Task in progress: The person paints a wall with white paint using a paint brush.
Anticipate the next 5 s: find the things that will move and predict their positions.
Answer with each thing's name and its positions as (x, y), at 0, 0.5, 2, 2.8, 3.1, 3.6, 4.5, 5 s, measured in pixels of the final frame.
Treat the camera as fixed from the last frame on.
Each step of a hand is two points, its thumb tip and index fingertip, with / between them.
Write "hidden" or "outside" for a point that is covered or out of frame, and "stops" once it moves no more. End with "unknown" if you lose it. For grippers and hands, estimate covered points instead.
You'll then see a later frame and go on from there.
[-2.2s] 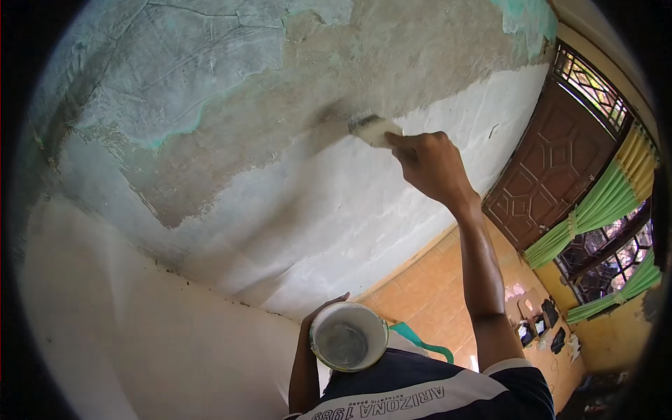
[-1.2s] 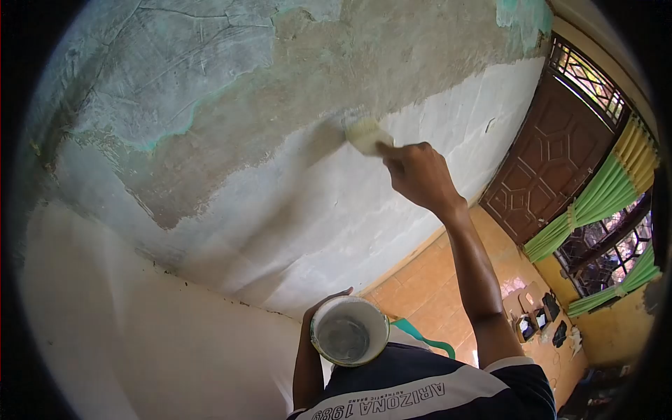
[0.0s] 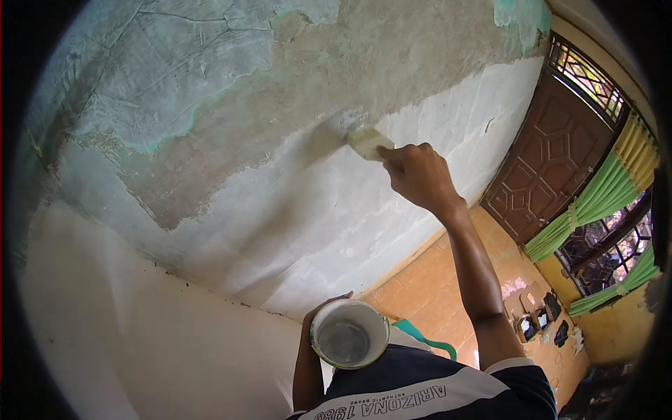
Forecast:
white paint brush with red tip: (376, 148) (370, 138) (377, 154) (377, 156) (372, 133) (369, 146) (376, 156) (368, 137)
small white paint bucket: (350, 334) (348, 335) (347, 334) (350, 335) (352, 335) (351, 337) (358, 328) (373, 316)
left hand: (345, 293)/(349, 305) (342, 299)/(345, 303) (343, 293)/(349, 308) (344, 295)/(352, 311) (350, 301)/(352, 304) (348, 297)/(352, 311) (353, 288)/(359, 304) (370, 290)/(372, 283)
right hand: (392, 161)/(381, 148) (384, 161)/(374, 143) (395, 170)/(383, 157) (393, 170)/(382, 158) (394, 147)/(382, 136) (388, 167)/(378, 153) (395, 168)/(383, 158) (385, 163)/(372, 147)

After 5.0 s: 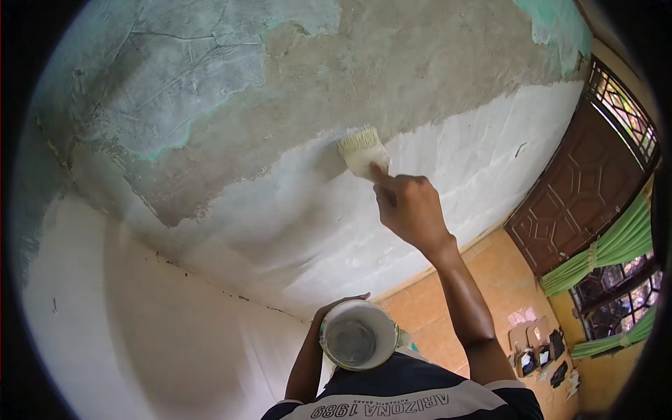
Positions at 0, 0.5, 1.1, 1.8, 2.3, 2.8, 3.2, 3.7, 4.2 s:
white paint brush with red tip: (370, 160) (378, 122) (367, 149) (372, 151) (363, 159) (365, 162) (366, 157) (365, 154) (374, 167)
left hand: (360, 310)/(365, 302) (359, 299)/(365, 319) (360, 289)/(360, 314) (360, 296)/(356, 310) (359, 295)/(353, 311) (356, 293)/(353, 312) (356, 297)/(356, 307) (358, 293)/(356, 313) (360, 296)/(352, 312)
right hand: (383, 190)/(372, 171) (390, 165)/(381, 134) (383, 178)/(372, 154) (390, 184)/(380, 161) (378, 184)/(367, 161) (382, 190)/(373, 167) (385, 189)/(376, 165) (381, 188)/(371, 164) (390, 189)/(380, 171)

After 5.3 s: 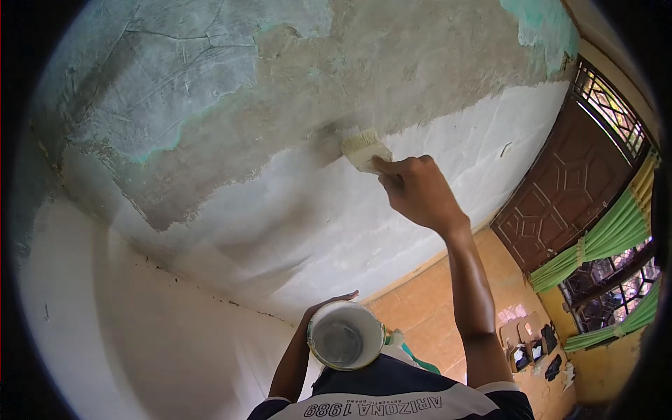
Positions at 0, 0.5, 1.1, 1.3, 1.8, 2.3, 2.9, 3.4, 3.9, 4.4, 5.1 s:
white paint brush with red tip: (371, 156) (377, 151) (360, 165) (375, 146) (364, 155) (384, 154) (375, 145) (370, 159) (368, 166) (375, 151) (382, 187)
left hand: (356, 295)/(353, 308) (355, 304)/(361, 295) (354, 301)/(361, 293) (358, 294)/(359, 302) (357, 292)/(354, 305) (354, 289)/(352, 302) (362, 297)/(357, 309) (360, 293)/(356, 306) (356, 297)/(359, 298) (356, 297)/(358, 300) (351, 292)/(350, 307)
right hand: (389, 177)/(378, 162) (395, 173)/(383, 156) (376, 186)/(364, 169) (389, 170)/(379, 148) (380, 181)/(368, 162) (398, 180)/(388, 158) (391, 180)/(380, 159) (385, 182)/(374, 164) (382, 188)/(371, 168) (386, 187)/(377, 166) (379, 213)/(393, 192)

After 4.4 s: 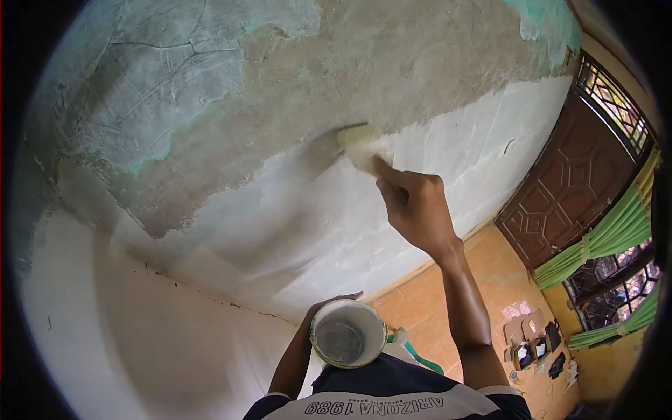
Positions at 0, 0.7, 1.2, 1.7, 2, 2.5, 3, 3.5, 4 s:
white paint brush with red tip: (371, 153) (380, 189) (358, 168) (381, 171) (364, 173) (364, 173) (355, 174) (362, 172) (368, 170)
small white paint bucket: (348, 334) (345, 334) (348, 333) (355, 329) (364, 328) (365, 333) (367, 336) (370, 335) (374, 335)
left hand: (356, 300)/(359, 303) (351, 295)/(350, 310) (342, 302)/(346, 301) (343, 291)/(347, 299) (355, 300)/(355, 293) (354, 299)/(355, 299) (357, 307)/(356, 298) stops
right hand: (383, 191)/(373, 169) (377, 217)/(391, 195) (370, 177)/(364, 181) (383, 186)/(381, 201) (363, 186)/(361, 192) (362, 186)/(359, 192) (359, 180)/(354, 199) (366, 176)/(360, 197) (370, 174)/(363, 193)

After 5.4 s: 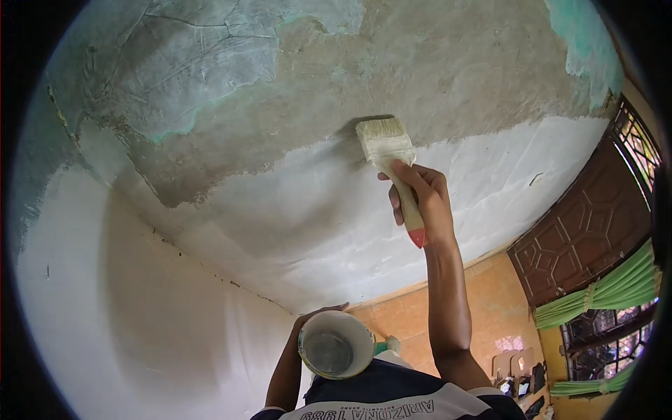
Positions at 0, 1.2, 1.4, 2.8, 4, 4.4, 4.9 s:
white paint brush with red tip: (392, 154) (369, 180) (373, 202) (390, 172) (383, 183) (392, 175) (380, 185)
small white paint bucket: (336, 344) (323, 350) (320, 350) (314, 350) (320, 349) (326, 349) (342, 347)
left hand: (341, 304)/(342, 315) (332, 314)/(331, 323) (325, 312)/(325, 321) (326, 313)/(327, 321) (331, 310)/(328, 324) (335, 311)/(334, 324) (352, 308)/(353, 316)
right hand: (397, 157)/(381, 179) (375, 181)/(365, 202) (377, 202)/(369, 220) (390, 175)/(385, 195) (383, 186)/(379, 211) (392, 182)/(383, 208) (379, 187)/(376, 210)

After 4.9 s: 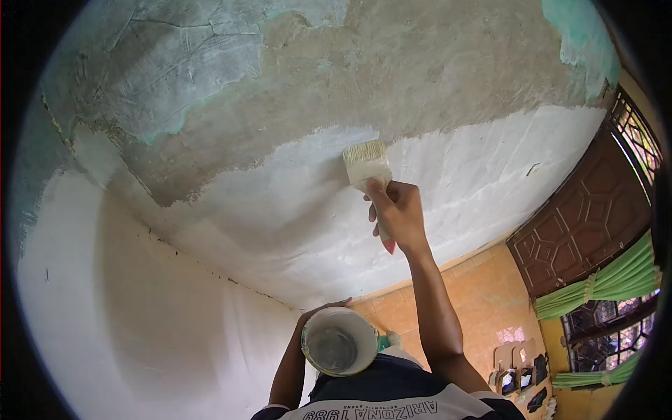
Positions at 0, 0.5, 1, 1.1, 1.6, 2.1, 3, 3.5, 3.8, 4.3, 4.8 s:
white paint brush with red tip: (371, 176) (369, 182) (369, 187) (370, 188) (374, 181) (379, 170) (381, 179) (378, 181) (371, 190) (369, 176) (377, 148)
small white paint bucket: (339, 341) (336, 342) (338, 339) (338, 339) (338, 338) (341, 336) (345, 334) (347, 335) (347, 336) (353, 334) (353, 335)
left hand: (348, 302)/(349, 310) (335, 307)/(338, 303) (339, 297)/(340, 312) (336, 297)/(337, 311) (333, 297)/(335, 312) (339, 307)/(342, 300) (343, 304)/(346, 298) (346, 308)/(349, 299) (343, 307)/(347, 301) (351, 291)/(352, 309) (348, 293)/(349, 307)
right hand: (370, 178)/(368, 202) (370, 184)/(367, 208) (367, 190)/(365, 213) (371, 191)/(367, 215) (372, 186)/(370, 210) (380, 174)/(376, 198) (381, 184)/(376, 207) (378, 186)/(373, 210) (370, 193)/(368, 214) (370, 178)/(367, 201) (378, 161)/(366, 172)

